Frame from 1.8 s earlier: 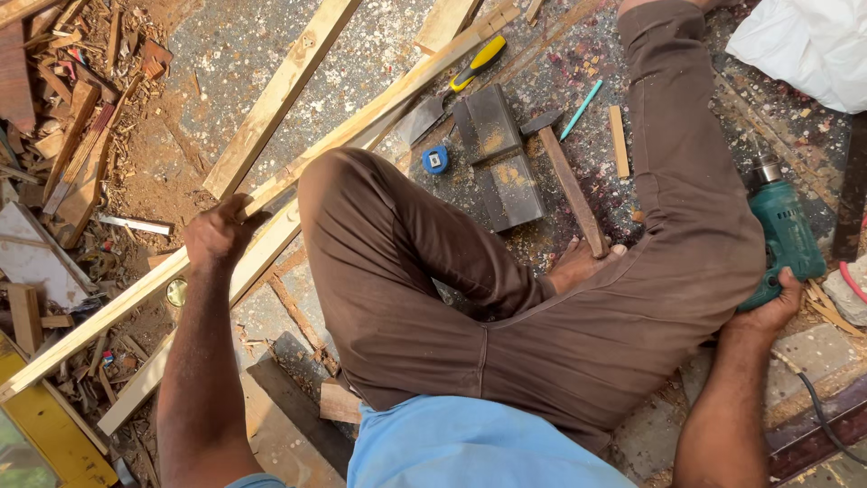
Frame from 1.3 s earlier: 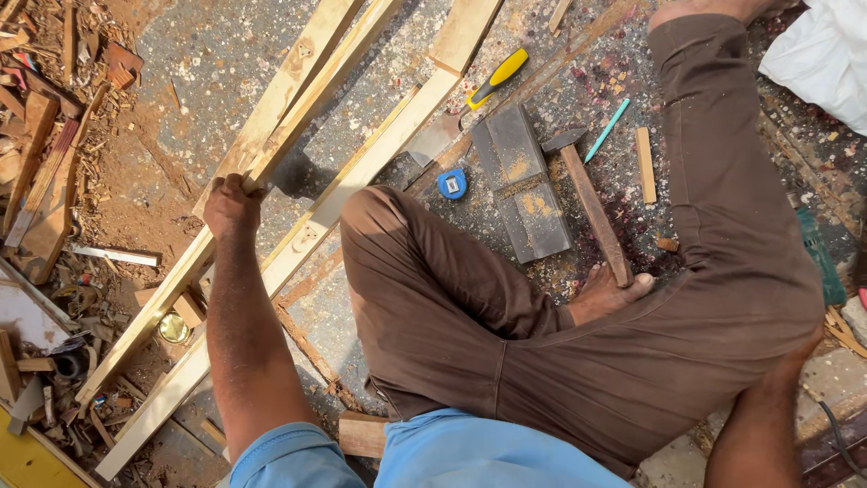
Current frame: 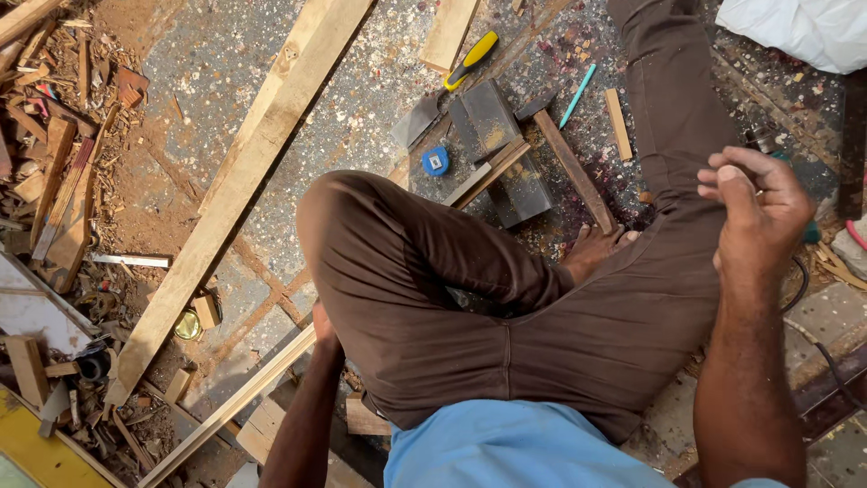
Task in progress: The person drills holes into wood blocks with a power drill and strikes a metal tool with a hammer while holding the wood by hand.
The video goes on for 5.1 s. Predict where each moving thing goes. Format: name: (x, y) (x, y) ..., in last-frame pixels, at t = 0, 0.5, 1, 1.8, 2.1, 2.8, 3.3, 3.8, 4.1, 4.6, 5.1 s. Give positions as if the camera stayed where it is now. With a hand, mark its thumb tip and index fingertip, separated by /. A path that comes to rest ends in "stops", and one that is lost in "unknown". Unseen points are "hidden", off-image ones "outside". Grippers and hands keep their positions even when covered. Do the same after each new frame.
wooden-handled hammer: (570, 163) (570, 163) (570, 163) (570, 163) (570, 163) (570, 163) (570, 163) (570, 163) (613, 135) (655, 118) (647, 164)
long pale wooden plank: (301, 344) (317, 325) (317, 325) (317, 325) (317, 325) (336, 338) (327, 338) (315, 343) (314, 343) (318, 341) (325, 346)
small metal nail: hidden hidden hidden hidden hidden (530, 139) (544, 128) (543, 123) (548, 120) (555, 127) (563, 139)
left hand: (349, 292)/(352, 288) (273, 131)/(274, 137) (442, 94)/(424, 80) (465, 115)/(442, 98) (441, 79)/(438, 73) (554, 123)/(547, 114) (560, 119)/(553, 116) (559, 115)/(553, 109) (562, 112)/(558, 108) (569, 121)/(557, 103) (576, 132)/(558, 114)
right hand: (730, 177)/(729, 159) (607, 146)/(608, 133) (594, 161)/(598, 145) (621, 145)/(624, 129) (600, 138)/(595, 106) (629, 124)/(629, 93) (644, 119)/(647, 91) (647, 115)/(650, 88) (641, 127)/(649, 98) (659, 111)/(680, 72) (692, 194)/(697, 137)

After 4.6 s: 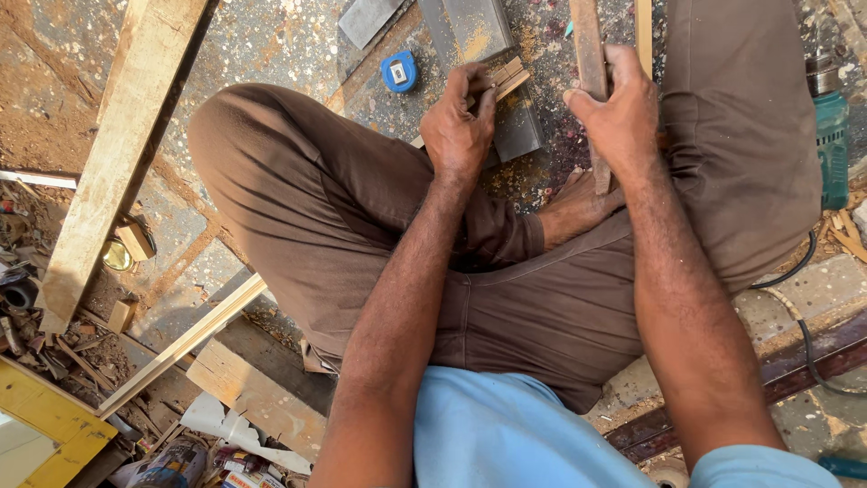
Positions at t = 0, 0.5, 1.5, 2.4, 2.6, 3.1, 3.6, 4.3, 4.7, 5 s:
wooden-handled hammer: (592, 75) (557, 134) (620, 121) (597, 132) (593, 133) (575, 135) (553, 140) (523, 123) (525, 147) (524, 155)
long pale wooden plank: (252, 287) (254, 292) (257, 314) (286, 296) (287, 296) (291, 289) (295, 279) stops
small metal nail: (477, 95) (486, 105) (489, 95) (487, 107) (488, 107) (485, 108) (480, 108) (474, 123) hidden hidden
left hand: (492, 89)/(479, 72) (499, 98)/(482, 81) (483, 97)/(487, 78) (493, 106)/(490, 98) (495, 106)/(492, 97) (489, 108)/(486, 99) (483, 108)/(480, 100) (482, 116)/(460, 99) (481, 120)/(465, 104) (482, 123)/(471, 111)
right hand: (572, 88)/(596, 50) (570, 180)/(576, 134) (614, 166)/(640, 121) (594, 171)/(616, 129) (590, 173)/(611, 131) (576, 175)/(593, 135) (557, 175)/(571, 137) (543, 158)/(538, 118) (548, 178)/(541, 139) (545, 189)/(539, 153)

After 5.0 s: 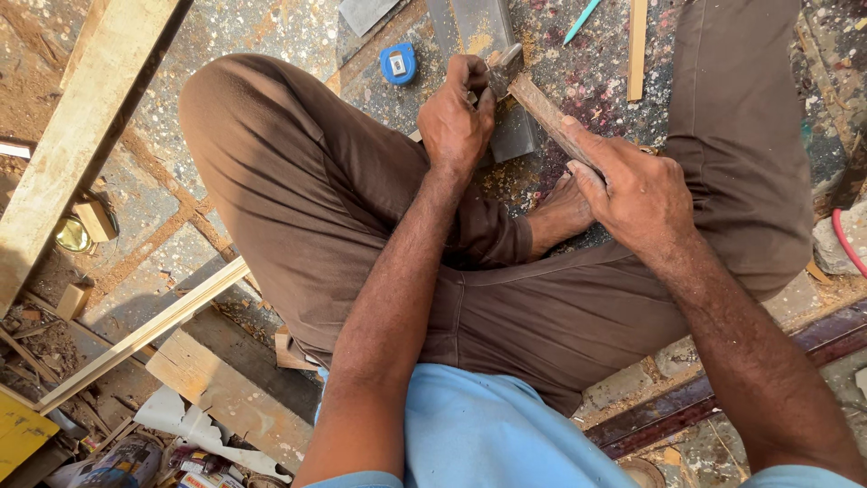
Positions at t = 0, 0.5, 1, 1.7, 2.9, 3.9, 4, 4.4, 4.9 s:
teal power drill: (866, 126) (866, 126) (866, 126) (866, 126) (866, 126) (866, 126) (866, 126) (866, 126) (812, 146)
wooden-handled hammer: (553, 122) (603, 108) (606, 116) (601, 118) (566, 120) (579, 103) (573, 108) (578, 94) (578, 94)
small metal nail: hidden hidden (470, 90) (496, 78) (500, 82) (507, 78) (491, 57) hidden hidden
left hand: (489, 89)/(478, 71) (495, 93)/(502, 78) (483, 79)/(475, 71) (507, 74)/(501, 65) (507, 85)/(491, 57) (508, 83)/(503, 74) (493, 57)/(488, 49) (435, 35)/(414, 27) (495, 53)/(491, 37)
right hand: (572, 170)/(571, 121) (595, 138)/(617, 88) (598, 147)/(624, 98) (594, 147)/(617, 101) (573, 166)/(579, 120) (572, 97)/(584, 64) (567, 99)/(578, 72) outside (772, 190)/(764, 182)

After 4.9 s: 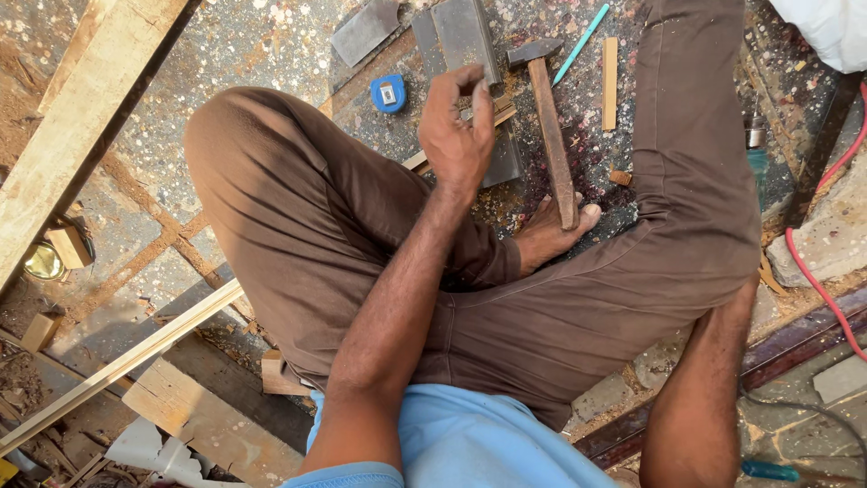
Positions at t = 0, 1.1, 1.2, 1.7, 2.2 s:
teal power drill: (757, 169) (420, 144) (397, 123) (327, 86) (348, 79)
left hand: (479, 86)/(475, 72) (578, 147)/(622, 180) (583, 143)/(610, 161) (585, 134)/(630, 156) (591, 136)/(627, 152)
right hand: (726, 208)/(719, 201) (633, 308)/(641, 270) (638, 306)/(647, 264) (655, 289)/(672, 247) (677, 299)/(692, 259)

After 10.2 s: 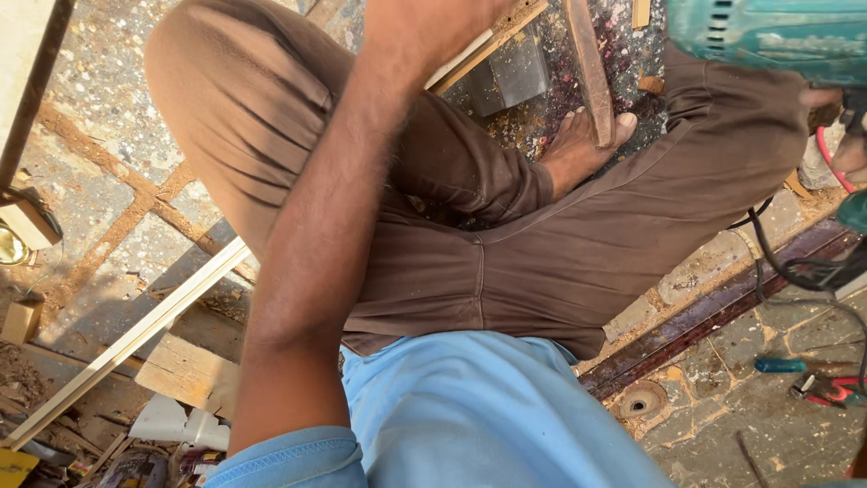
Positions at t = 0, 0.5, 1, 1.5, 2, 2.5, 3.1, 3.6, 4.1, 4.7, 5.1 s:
teal power drill: (786, 34) (757, 129) (771, 143) (750, 140) (857, 164) (759, 196) (755, 207) (741, 216) (740, 224) (751, 225) (761, 226)
wooden-handled hammer: (585, 54) (585, 54) (585, 54) (585, 54) (585, 54) (585, 54) (585, 54) (585, 54) (585, 54) (585, 54) (580, 37)
long pale wooden plank: (236, 252) (243, 289) (235, 291) (230, 267) (221, 265) (211, 275) (203, 279) (215, 273) stops
left hand: (467, 42)/(460, 21) (472, 90)/(443, 71) (450, 86)/(435, 57) (463, 84)/(444, 74) (460, 81)/(453, 76) (437, 93)/(423, 91) (430, 92)/(420, 95) (479, 125)/(427, 108) (397, 15)/outside (395, 18)/outside (448, 37)/(446, 24)
right hand: (764, 145)/(768, 92) (751, 188)/(737, 143) (759, 202)/(745, 147) (746, 194)/(739, 140) (836, 234)/(814, 199) (743, 229)/(734, 199) (735, 224)/(723, 197) (713, 221)/(721, 215) (715, 216)/(718, 223) (798, 136)/(812, 112) (577, 40)/(590, 10)

